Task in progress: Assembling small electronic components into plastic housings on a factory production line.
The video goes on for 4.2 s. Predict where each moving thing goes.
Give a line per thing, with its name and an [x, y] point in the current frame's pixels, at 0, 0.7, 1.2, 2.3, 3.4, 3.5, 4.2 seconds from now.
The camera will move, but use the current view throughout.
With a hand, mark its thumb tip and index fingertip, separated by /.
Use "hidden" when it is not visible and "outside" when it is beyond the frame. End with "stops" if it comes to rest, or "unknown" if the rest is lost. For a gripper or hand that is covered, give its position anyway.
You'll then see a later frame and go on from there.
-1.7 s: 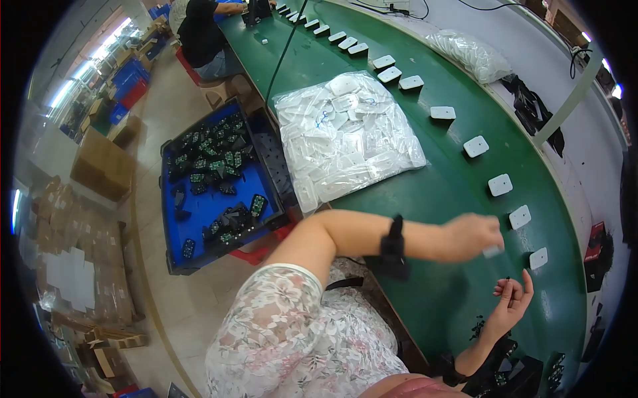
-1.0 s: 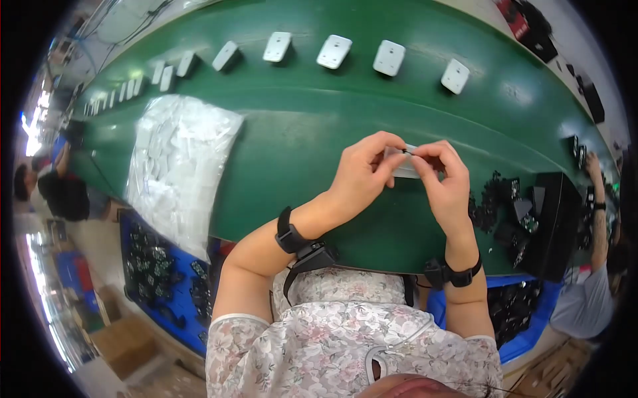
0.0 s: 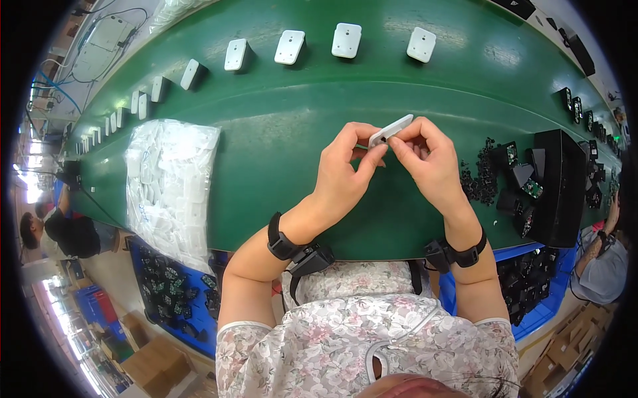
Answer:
white plastic base plate: [391, 130] [396, 144] [336, 131] [370, 153] [386, 132] [385, 124] [349, 39]
black housing with circuit board: [506, 154] [506, 154] hidden [378, 135] [386, 116] [385, 110] hidden
small black switch piece: [384, 139] [347, 129] [326, 124] hidden hidden hidden hidden
left hand: [379, 144]/[378, 134] [378, 147]/[377, 136] [318, 108]/[320, 107] [340, 145]/[363, 116] [369, 135]/[372, 106] [369, 128]/[370, 100] [345, 45]/[334, 56]
right hand: [393, 141]/[401, 145] [390, 147]/[401, 141] [500, 163]/[492, 130] [394, 145]/[387, 122] [402, 120]/[394, 106] [408, 116]/[401, 101] [525, 152]/[524, 138]

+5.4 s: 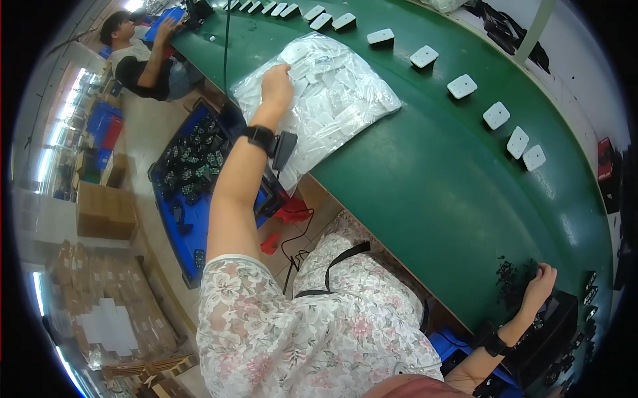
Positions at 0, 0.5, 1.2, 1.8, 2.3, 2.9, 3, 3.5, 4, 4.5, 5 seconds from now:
white plastic base plate: hidden hidden [507, 213] [497, 215] [500, 213] [499, 211] [499, 215] [497, 220] [466, 194] [474, 194] [483, 210]
black housing with circuit board: [536, 308] [536, 308] [536, 308] [536, 308] [536, 308] [536, 308] [536, 308] [536, 308] [530, 304] [536, 238] [529, 228]
small black switch piece: hidden hidden [512, 214] [493, 214] [494, 215] [497, 213] [496, 216] [492, 215] [467, 189] [476, 200] [486, 213]
left hand: [288, 72]/[291, 67] [306, 61]/[306, 54] [503, 211]/[511, 204] [489, 215]/[494, 209] [490, 217]/[495, 208] [495, 209]/[493, 204] [495, 212]/[495, 206] [489, 210]/[495, 205] [469, 174]/[471, 167] [465, 207]/[481, 176] [470, 207]/[493, 192]
right hand: [542, 270]/[544, 264] [543, 254]/[544, 253] [519, 218]/[516, 216] [499, 223]/[499, 223] [498, 223]/[500, 225] [508, 221]/[519, 215] [499, 223]/[511, 215] [493, 226]/[501, 225] [517, 310]/[535, 299] [521, 242]/[536, 223] [522, 232]/[534, 221]

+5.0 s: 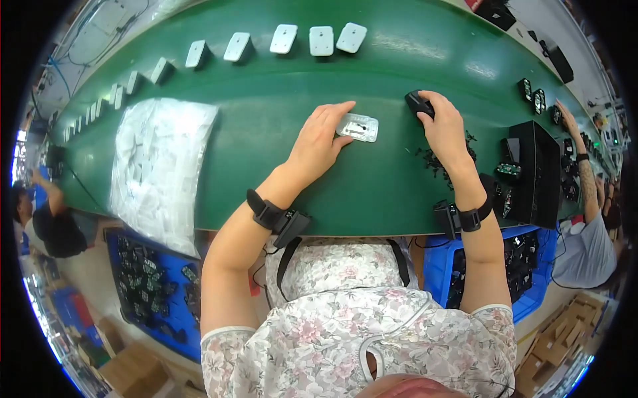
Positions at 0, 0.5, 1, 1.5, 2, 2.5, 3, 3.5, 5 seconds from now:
white plastic base plate: [358, 127] [350, 143] [355, 129] [359, 116] [397, 52] [399, 49] [390, 41] stops
black housing with circuit board: [420, 103] [355, 131] [355, 126] [365, 107] hidden hidden hidden hidden hidden
left hand: [344, 135]/[352, 105] [322, 133]/[348, 114] [318, 141]/[345, 116] [345, 116]/[347, 97] [394, 54]/[389, 57] [391, 49]/[369, 41] [264, 135]/[253, 127] [162, 139]/[151, 131] [349, 101]/[349, 93]
right hand: [418, 111]/[421, 92] [369, 141]/[361, 121] [368, 140]/[356, 122] [361, 115]/[359, 96] [441, 139]/[455, 116] [435, 159]/[442, 157] [452, 141]/[454, 140] [462, 137]/[462, 133] [359, 91]/[359, 94]

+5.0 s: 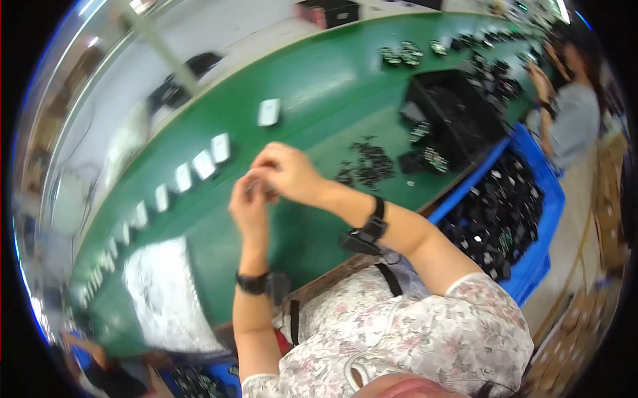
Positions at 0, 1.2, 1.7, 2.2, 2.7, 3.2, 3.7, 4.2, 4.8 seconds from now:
white plastic base plate: [261, 187] [282, 181] [282, 179] [288, 188] [260, 199] [263, 200] [274, 204] [224, 153] [224, 153]
black housing with circuit board: [411, 162] [411, 162] [411, 162] [411, 162] [411, 162] [385, 135] [305, 149] [262, 202] [267, 204]
small black switch piece: hidden [278, 185] [274, 187] [263, 191] [254, 194] [259, 200] [274, 201] hidden hidden
left hand: [260, 179]/[258, 172] [280, 190]/[267, 174] [274, 191]/[268, 178] [278, 193]/[274, 182] [240, 191]/[243, 190] [275, 205]/[248, 188] [269, 219]/[258, 197] [247, 215]/[244, 193] [266, 228]/[265, 203]
right hand: [256, 169]/[259, 170] [288, 185]/[290, 181] [285, 186]/[287, 182] [286, 190]/[292, 181] [337, 179]/[325, 151] [384, 139]/[382, 122] [311, 146]/[300, 127] [285, 197]/[266, 189] [287, 202]/[267, 194]

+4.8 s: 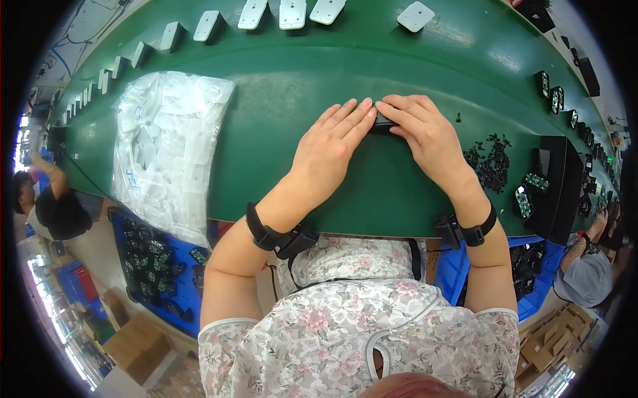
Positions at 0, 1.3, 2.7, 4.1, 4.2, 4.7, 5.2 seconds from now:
white plastic base plate: hidden hidden [154, 128] [402, 98] [402, 102] [406, 92] [409, 97]
small black switch piece: hidden hidden [415, 99] [399, 98] [399, 99] [408, 90] [406, 96]
left hand: [348, 137]/[371, 111] [364, 48]/[333, 37] [165, 108]/[152, 111] [395, 99]/[398, 97] [394, 100]/[397, 100] [398, 98]/[403, 88] [401, 98]/[400, 94]
right hand: [396, 129]/[384, 105] [445, 107]/[457, 100] [425, 99]/[423, 102] [408, 100]/[410, 99] [407, 100]/[407, 100] [421, 94]/[420, 98] [416, 103]/[419, 99]

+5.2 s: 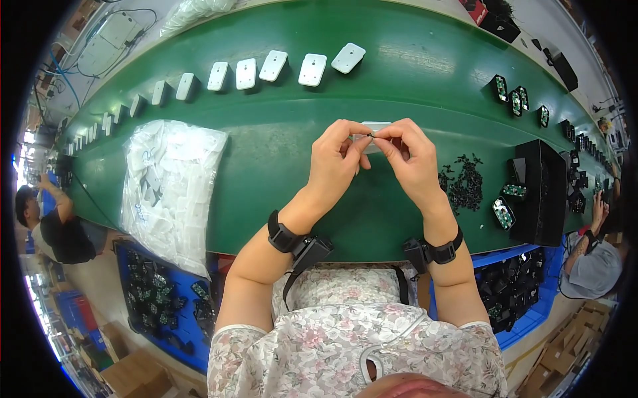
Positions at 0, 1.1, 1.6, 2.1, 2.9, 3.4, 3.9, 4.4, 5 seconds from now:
white plastic base plate: [373, 135] [378, 128] [382, 140] [372, 136] [361, 145] [372, 150] [373, 146] [372, 160] hidden
black housing with circuit board: [499, 88] [499, 88] [499, 88] [499, 88] [442, 72] [422, 108] [416, 114] [371, 151] [369, 152]
small black switch piece: [370, 134] [372, 136] [368, 135] [364, 134] [372, 145] [376, 151] [378, 148] hidden hidden
left hand: [366, 137]/[366, 134] [369, 141]/[368, 134] [373, 143]/[371, 138] [352, 131]/[352, 117] [368, 162]/[353, 124] [359, 161]/[373, 133] [354, 149]/[362, 125] [341, 146]/[365, 130] [349, 166]/[365, 140]
right hand: [379, 139]/[382, 136] [381, 138]/[387, 139] [382, 147]/[393, 138] [378, 138]/[387, 133] [433, 73]/[442, 62] [419, 113]/[424, 97] [422, 122]/[423, 100] [387, 154]/[381, 131] [381, 163]/[375, 138]

